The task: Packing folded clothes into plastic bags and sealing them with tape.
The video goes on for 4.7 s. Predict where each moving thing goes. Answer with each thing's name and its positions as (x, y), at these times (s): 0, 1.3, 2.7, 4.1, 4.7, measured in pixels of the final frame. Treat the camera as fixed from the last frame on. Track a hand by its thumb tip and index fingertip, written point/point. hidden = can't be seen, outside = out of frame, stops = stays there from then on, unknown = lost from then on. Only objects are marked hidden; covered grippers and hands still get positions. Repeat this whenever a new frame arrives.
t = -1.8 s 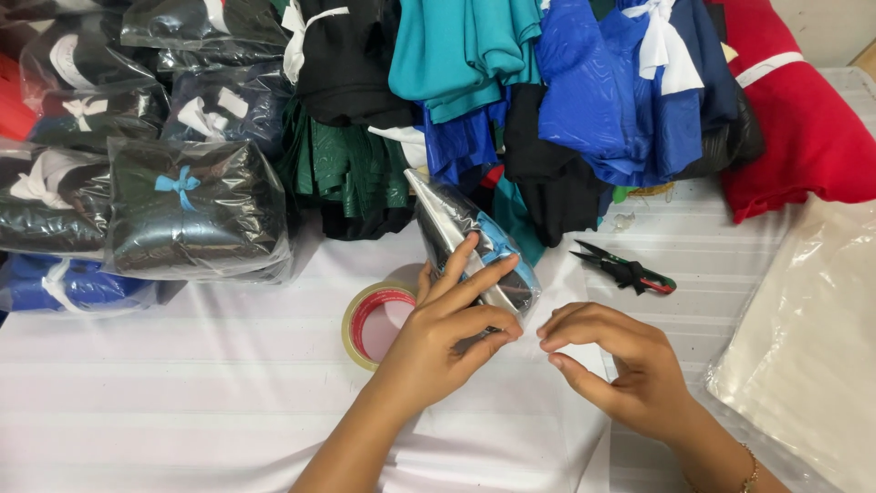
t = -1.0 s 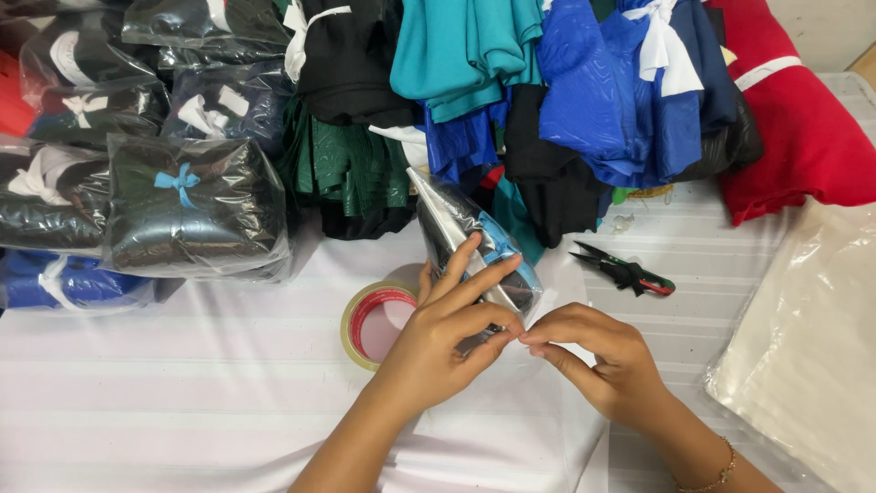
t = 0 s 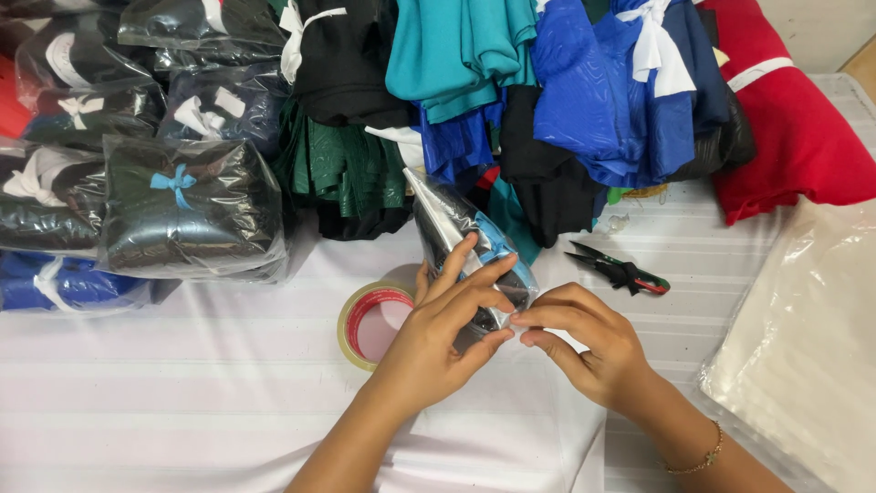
right hand: (526, 334)/(516, 320) (520, 327)/(516, 322) (516, 352)/(539, 309) (514, 332)/(552, 311) (514, 336)/(531, 324)

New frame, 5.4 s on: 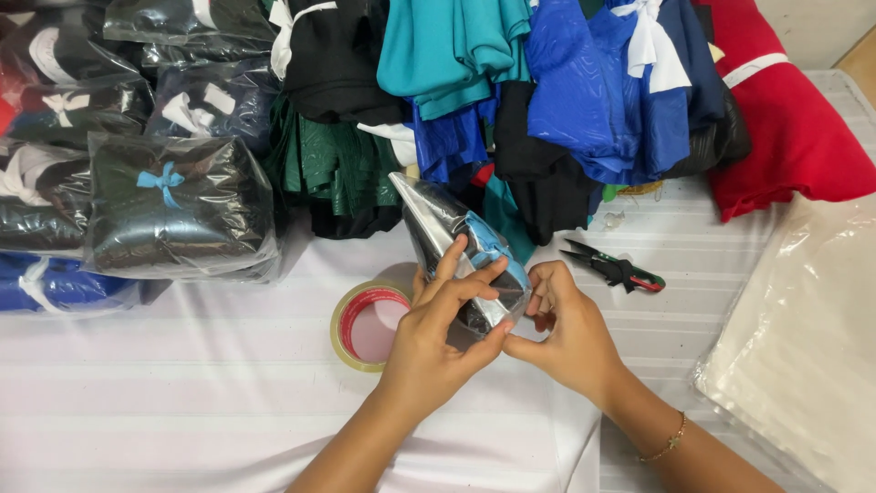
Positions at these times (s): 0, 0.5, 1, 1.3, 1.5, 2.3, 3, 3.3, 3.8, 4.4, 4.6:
bagged black garment with blue ribbon: (465, 256) (467, 257) (470, 257) (468, 254) (464, 254) (484, 263) (543, 306) (521, 352) (505, 353) (507, 344) (504, 343)
left hand: (509, 327)/(492, 309) (510, 330)/(492, 310) (490, 315)/(498, 296) (502, 324)/(506, 290) (479, 312)/(503, 288) (482, 336)/(517, 304) (430, 307)/(415, 234) (455, 339)/(467, 290) (487, 344)/(485, 320) (519, 278)/(513, 245) (498, 281)/(511, 244)
right hand: (504, 340)/(529, 292) (503, 337)/(531, 288) (513, 330)/(531, 293) (507, 326)/(532, 291) (520, 331)/(533, 285) (505, 387)/(550, 257) (616, 308)/(588, 218) (585, 320)/(533, 251) (570, 342)/(551, 277) (529, 285)/(523, 246) (520, 291)/(516, 247)

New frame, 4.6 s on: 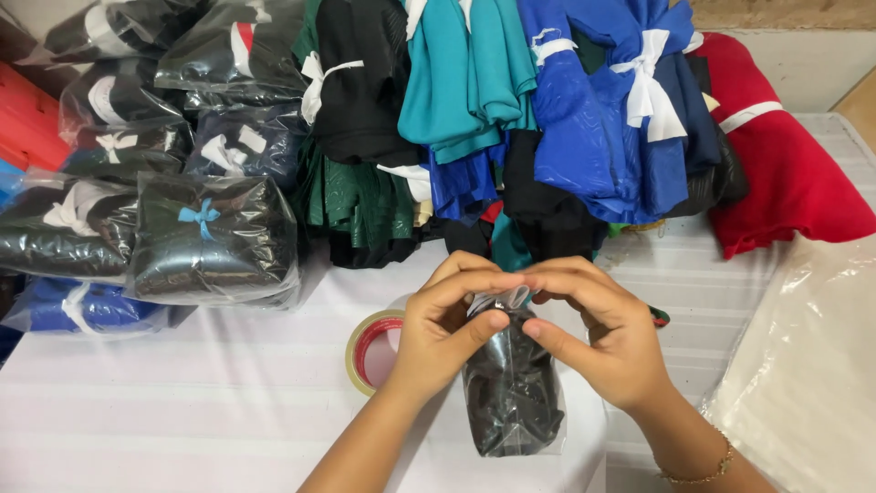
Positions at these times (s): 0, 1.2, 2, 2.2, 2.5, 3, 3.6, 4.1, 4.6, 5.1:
bagged black garment with blue ribbon: (511, 373) (512, 374) (524, 377) (531, 383) (530, 379) (532, 377) (537, 373) (529, 372) (514, 356) (545, 325)
left hand: (505, 314)/(517, 280) (510, 310)/(528, 308) (520, 315)/(530, 299) (520, 322)/(538, 309) (525, 320)/(543, 306) (518, 320)/(539, 312) (524, 355)/(526, 319) (544, 351)/(519, 296) (512, 324)/(491, 283) (447, 295)/(447, 259)
right hand: (526, 324)/(522, 282) (520, 329)/(513, 319) (539, 327)/(527, 311) (537, 332)/(530, 316) (536, 329)/(536, 320) (546, 322)/(540, 316) (551, 322)/(548, 334) (556, 328)/(531, 339) (547, 354)/(512, 318) (569, 336)/(568, 279)

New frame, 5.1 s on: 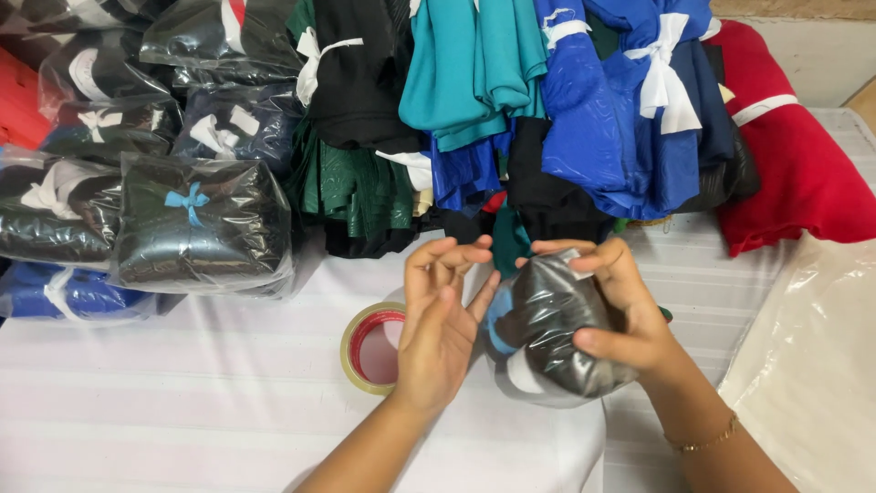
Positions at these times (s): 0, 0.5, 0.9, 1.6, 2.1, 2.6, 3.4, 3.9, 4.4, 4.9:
bagged black garment with blue ribbon: (558, 329) (614, 386) (590, 345) (567, 324) (562, 325) (506, 366) stops
clear tape roll with red core: (383, 348) (383, 348) (383, 348) (390, 349) (417, 321) (465, 305) (538, 283) (533, 274) (510, 281) (500, 268)
left hand: (450, 289)/(450, 251) (422, 282)/(422, 246) (413, 280)/(411, 244) (392, 305)/(425, 280) (415, 284)/(428, 276) (440, 261)/(458, 242) (475, 290)/(467, 249) (526, 335)/(510, 295) (521, 341)/(504, 294) (506, 318)/(502, 283)
right hand: (576, 336)/(577, 275) (695, 342)/(634, 290) (667, 335)/(622, 278) (622, 303)/(597, 252) (612, 288)/(581, 236) (545, 317)/(534, 262) (527, 340)/(584, 283) (535, 334)/(585, 265) (533, 333)/(579, 285) (551, 299)/(560, 282)

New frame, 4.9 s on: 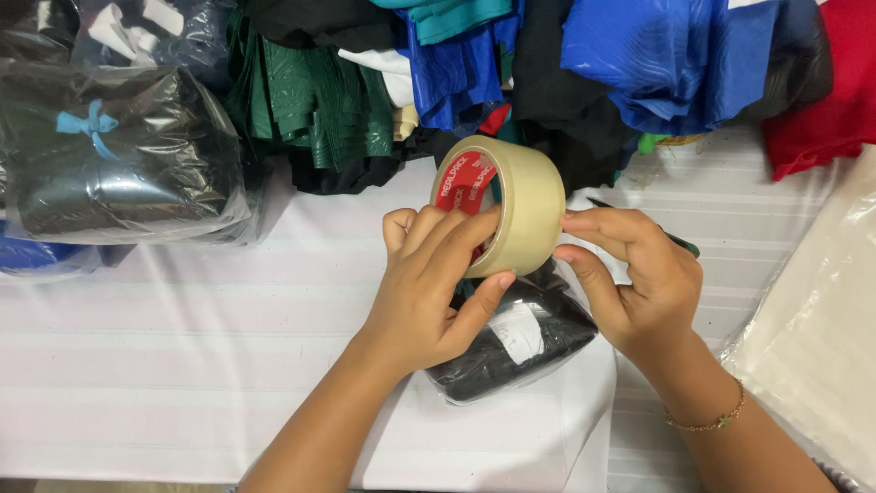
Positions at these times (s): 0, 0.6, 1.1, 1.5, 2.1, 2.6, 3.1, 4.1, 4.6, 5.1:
clear tape roll with red core: (498, 207) (485, 209) (490, 222) (485, 221) (487, 226) (477, 219) (484, 217) (480, 228) (468, 230) (457, 229)
left hand: (506, 271)/(501, 227) (502, 268)/(509, 225) (521, 276)/(531, 231) (517, 274)/(523, 226) (516, 273)/(528, 232) (502, 266)/(508, 220) (510, 266)/(516, 214) (516, 286)/(497, 205) (510, 277)/(482, 209) (513, 278)/(452, 242)
right hand: (561, 243)/(574, 223) (556, 243)/(562, 236) (570, 242)/(575, 255) (567, 240)/(569, 235) (569, 243)/(570, 261) (568, 237)/(562, 229) (557, 236)/(558, 237) (553, 247)/(568, 258) (548, 272)/(563, 274) (551, 270)/(566, 269)

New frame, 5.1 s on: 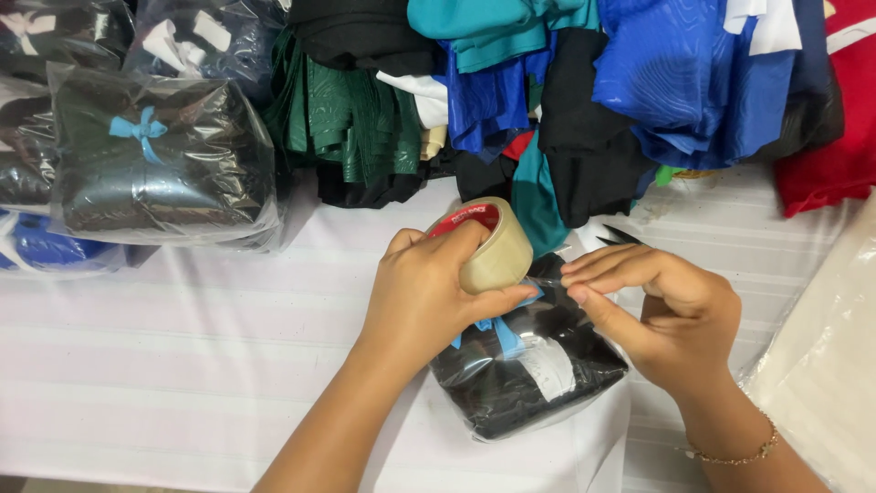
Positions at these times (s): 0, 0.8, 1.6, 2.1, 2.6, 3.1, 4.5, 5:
clear tape roll with red core: (479, 248) (484, 250) (487, 256) (473, 232) (473, 232) (474, 235) (475, 242) (456, 235)
left hand: (532, 298)/(474, 260) (523, 296)/(486, 251) (525, 293)/(496, 265) (520, 275)/(485, 233) (518, 273)/(481, 239) (518, 275)/(488, 235) (526, 314)/(489, 235) (509, 305)/(468, 225)
right hand: (574, 291)/(589, 292) (595, 279)/(618, 287) (588, 308)/(611, 305) (606, 294)/(634, 295) (598, 320)/(623, 317) (593, 327)/(616, 327) (564, 340)/(589, 343) (555, 351)/(579, 349)

